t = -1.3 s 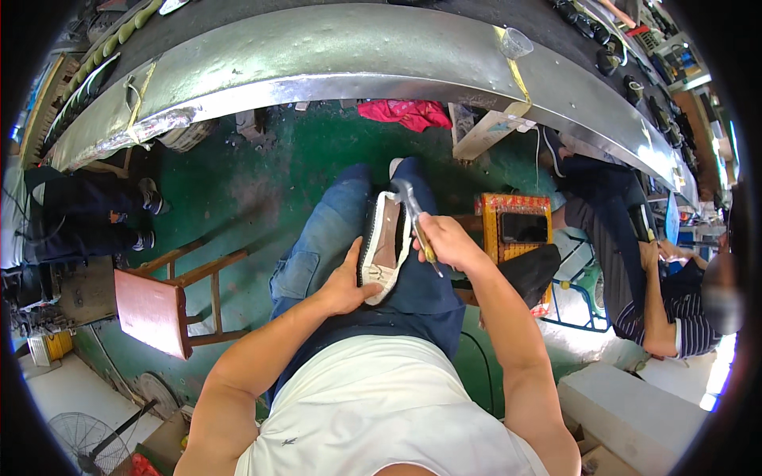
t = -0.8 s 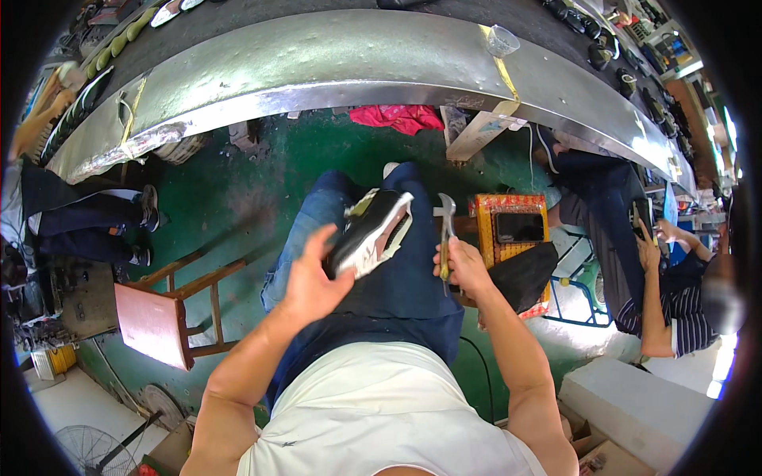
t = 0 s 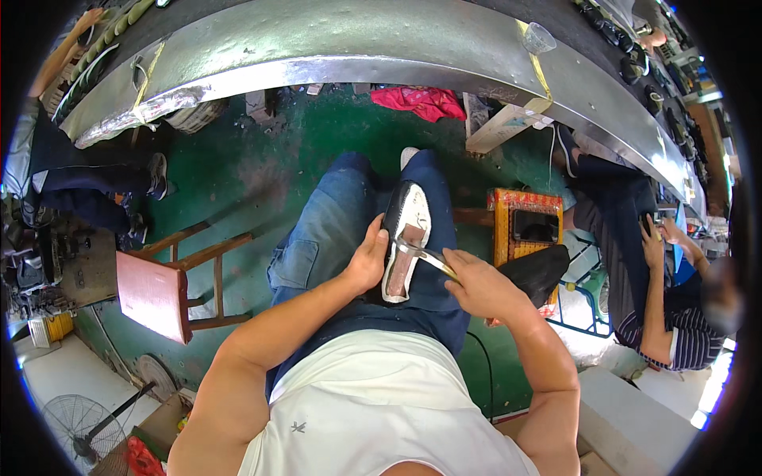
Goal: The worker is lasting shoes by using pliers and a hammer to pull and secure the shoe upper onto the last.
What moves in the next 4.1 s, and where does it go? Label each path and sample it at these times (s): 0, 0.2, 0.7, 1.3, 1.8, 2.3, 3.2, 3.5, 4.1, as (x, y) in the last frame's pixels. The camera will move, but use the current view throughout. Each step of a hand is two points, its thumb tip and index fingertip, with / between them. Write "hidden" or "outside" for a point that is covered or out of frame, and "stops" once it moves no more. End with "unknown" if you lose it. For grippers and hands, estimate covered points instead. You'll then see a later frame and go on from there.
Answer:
metal lasting pliers: (429, 257) (427, 254) (427, 242) (423, 246) (417, 203) (425, 228) (450, 234) (478, 112) (472, 37)
black loafer on a last with rope loop: (405, 242) (401, 243) (400, 233) (397, 230) (400, 232) (397, 239) (373, 83) (380, 51) outside
left hand: (381, 231)/(382, 217) (384, 247)/(372, 223) (399, 235)/(379, 204) (391, 236)/(389, 202) (398, 236)/(380, 202) (394, 268)/(371, 220) (336, 71)/(393, 73) (343, 39)/(394, 42) outside
right hand: (448, 283)/(448, 255) (443, 273)/(450, 260) (439, 260)/(445, 251) (424, 262)/(420, 265) (421, 214)/(430, 233) (428, 244)/(444, 248) (449, 252)/(452, 258) (478, 137)/(496, 117) (479, 54)/(495, 44)

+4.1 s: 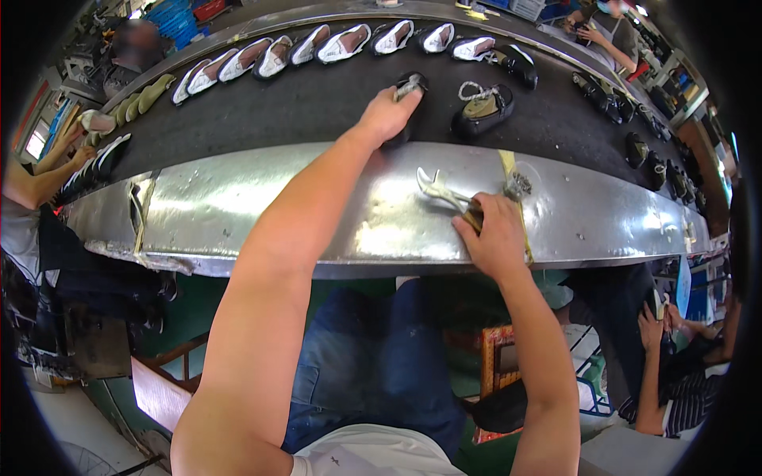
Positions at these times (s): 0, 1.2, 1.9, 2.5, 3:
metal lasting pliers: (452, 199) (448, 205) (444, 225) (435, 201) (428, 197)
black loafer on a last with rope loop: (402, 109) (435, 105) (432, 99) stops
black lasted shoe with white underside: (310, 44) (310, 44) (321, 43) (273, 118) (232, 168)
black lasted shoe with white underside: (344, 44) (344, 44) (357, 46) (299, 136) (263, 211)
left hand: (407, 84)/(396, 93) (444, 67)/(438, 79) (351, 51)/(326, 53) (272, 140)/(256, 151) (281, 200)/(265, 157)
right hand: (460, 221)/(477, 202) (458, 226)/(474, 203) (453, 243)/(469, 211) (442, 225)/(459, 203) (433, 225)/(451, 203)

